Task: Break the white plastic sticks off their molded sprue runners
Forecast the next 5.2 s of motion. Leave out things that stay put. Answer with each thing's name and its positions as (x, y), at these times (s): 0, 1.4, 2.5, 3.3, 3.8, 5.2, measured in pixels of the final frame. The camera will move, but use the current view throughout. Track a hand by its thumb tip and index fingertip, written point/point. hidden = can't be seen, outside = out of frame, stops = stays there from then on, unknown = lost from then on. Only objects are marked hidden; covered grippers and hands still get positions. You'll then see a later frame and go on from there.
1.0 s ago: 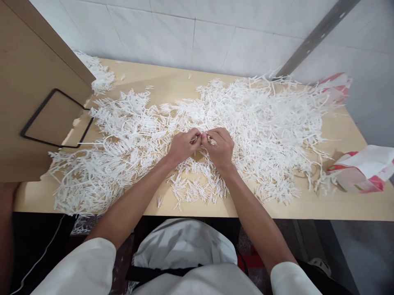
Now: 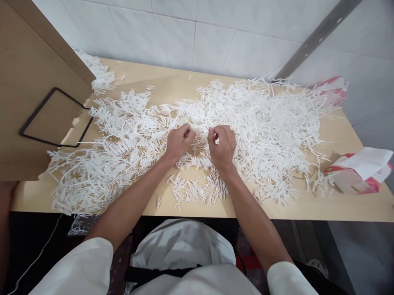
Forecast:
white plastic sprue runner with sticks: (193, 132) (203, 130) (202, 134) (198, 132) (198, 132) (203, 139)
left hand: (194, 132)/(191, 139) (203, 133)/(199, 127) (203, 135)/(198, 137) (204, 136)/(200, 139) (199, 132)/(198, 133) (206, 143)/(200, 141)
right hand: (210, 131)/(208, 134) (219, 128)/(215, 125) (208, 133)/(210, 129) (204, 136)/(205, 136) (208, 134)/(203, 129) (207, 140)/(208, 144)

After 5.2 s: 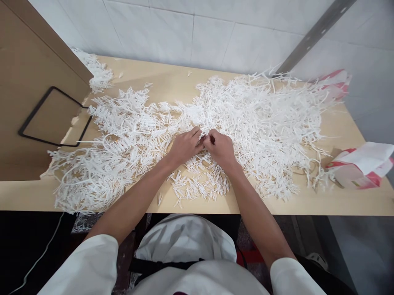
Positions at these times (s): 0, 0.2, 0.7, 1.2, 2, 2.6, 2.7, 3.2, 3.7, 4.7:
white plastic sprue runner with sticks: (203, 136) (201, 135) (193, 128) (196, 129) (194, 128) (195, 133) (189, 128) (191, 127) (180, 121) (195, 133)
left hand: (206, 140)/(200, 138) (205, 138)/(199, 137) (196, 127)/(194, 132) (200, 131)/(200, 131) (199, 129)/(198, 129) (198, 133)/(196, 135) (195, 129)/(193, 131) (198, 129)/(199, 128) (189, 120)/(188, 128) (202, 131)/(196, 140)
right hand: (207, 137)/(208, 141) (207, 135)/(206, 139) (207, 136)/(205, 140) (202, 135)/(199, 132) (206, 132)/(204, 127) (206, 138)/(207, 143) (209, 137)/(209, 141) (201, 137)/(199, 134) (205, 140)/(203, 144) (202, 140)/(206, 147)

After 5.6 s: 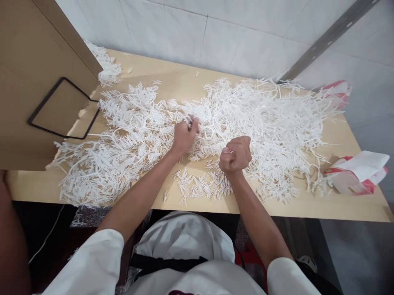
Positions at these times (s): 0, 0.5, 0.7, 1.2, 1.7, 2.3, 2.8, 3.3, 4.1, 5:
white plastic sprue runner with sticks: (193, 123) (198, 128) (186, 119) (202, 125) (210, 131) (209, 130) (210, 128) (208, 128) (207, 133) (207, 135)
left hand: (203, 120)/(200, 133) (207, 125)/(205, 134) (196, 115)/(196, 128) (207, 126)/(214, 129) (215, 131)/(211, 130) (211, 130)/(206, 137) (214, 127)/(208, 140) (214, 129)/(210, 135) (211, 134)/(208, 134) (211, 140)/(205, 143)
right hand: (225, 144)/(223, 150) (207, 136)/(207, 139) (212, 141)/(215, 149) (208, 136)/(207, 129) (224, 129)/(222, 132) (215, 133)/(216, 121) (219, 134)/(217, 119) (218, 133)/(218, 126) (214, 132)/(211, 131) (214, 133)/(218, 143)

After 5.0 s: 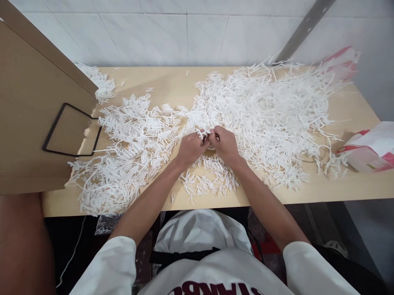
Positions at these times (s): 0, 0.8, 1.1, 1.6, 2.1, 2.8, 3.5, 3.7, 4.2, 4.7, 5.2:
white plastic sprue runner with sticks: (204, 134) (200, 130) (200, 130) (204, 132) (205, 136) (205, 136) (207, 139) (208, 141) (201, 129) (200, 130) (201, 133)
left hand: (209, 137)/(204, 141) (205, 132)/(205, 132) (206, 132)/(205, 131) (209, 138)/(206, 137) (206, 136)/(207, 135) (205, 134)/(208, 130) (211, 140)/(212, 137) (211, 141)/(213, 139) (204, 128)/(203, 129) (205, 131)/(206, 131) (207, 136)/(204, 143)
right hand: (210, 130)/(216, 139) (206, 132)/(203, 129) (208, 130)/(204, 129) (214, 136)/(212, 137) (217, 138)/(220, 142) (212, 133)/(207, 131) (213, 140)/(219, 143) (213, 141)/(219, 142) (220, 131)/(215, 128) (207, 135)/(208, 136) (211, 138)/(212, 141)

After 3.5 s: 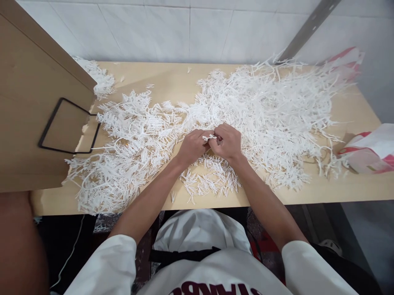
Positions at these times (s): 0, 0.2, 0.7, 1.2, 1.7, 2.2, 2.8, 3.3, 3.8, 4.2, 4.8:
white plastic sprue runner with sticks: (209, 138) (210, 140) (202, 127) (202, 129) (203, 132) (203, 131) (203, 133) (204, 135) (202, 134) (203, 139) (205, 139)
left hand: (212, 139)/(213, 136) (212, 140)/(214, 138) (205, 127)/(204, 127) (206, 130)/(207, 130) (208, 135)/(206, 142) (210, 133)/(209, 135) (207, 133)/(205, 134) (209, 134)/(204, 137) (209, 129)/(209, 128) (206, 133)/(210, 131) (205, 136)/(210, 132)
right hand: (214, 139)/(220, 142) (214, 140)/(221, 142) (222, 130)/(216, 127) (209, 134)/(209, 135) (212, 137)/(213, 140) (213, 135)/(213, 138) (209, 132)/(207, 131) (212, 131)/(212, 134) (212, 129)/(208, 124) (210, 129)/(210, 133) (211, 133)/(209, 134)

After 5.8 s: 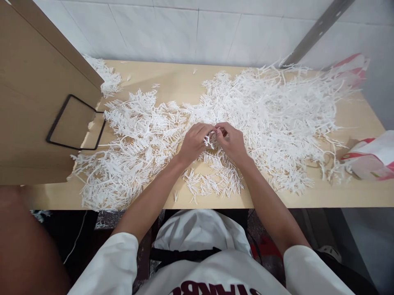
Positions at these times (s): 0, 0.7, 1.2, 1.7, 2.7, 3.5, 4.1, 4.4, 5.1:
white plastic sprue runner with sticks: (209, 139) (208, 138) (205, 134) (206, 132) (206, 141) (206, 137) (204, 130) (204, 128) (200, 131)
left hand: (210, 135)/(217, 132) (214, 133)/(217, 131) (211, 128)/(212, 128) (208, 128)/(213, 124) (211, 127)/(209, 131) (213, 126)/(212, 127) (198, 114)/(206, 112) (202, 116)/(208, 105) (191, 108)/(197, 103)
right hand: (218, 132)/(214, 130) (218, 133)/(216, 134) (225, 129)/(219, 129) (215, 127)/(212, 122) (214, 132)/(210, 135) (211, 129)/(210, 133) (219, 124)/(215, 120) (219, 125)/(215, 119) (210, 136)/(210, 133)

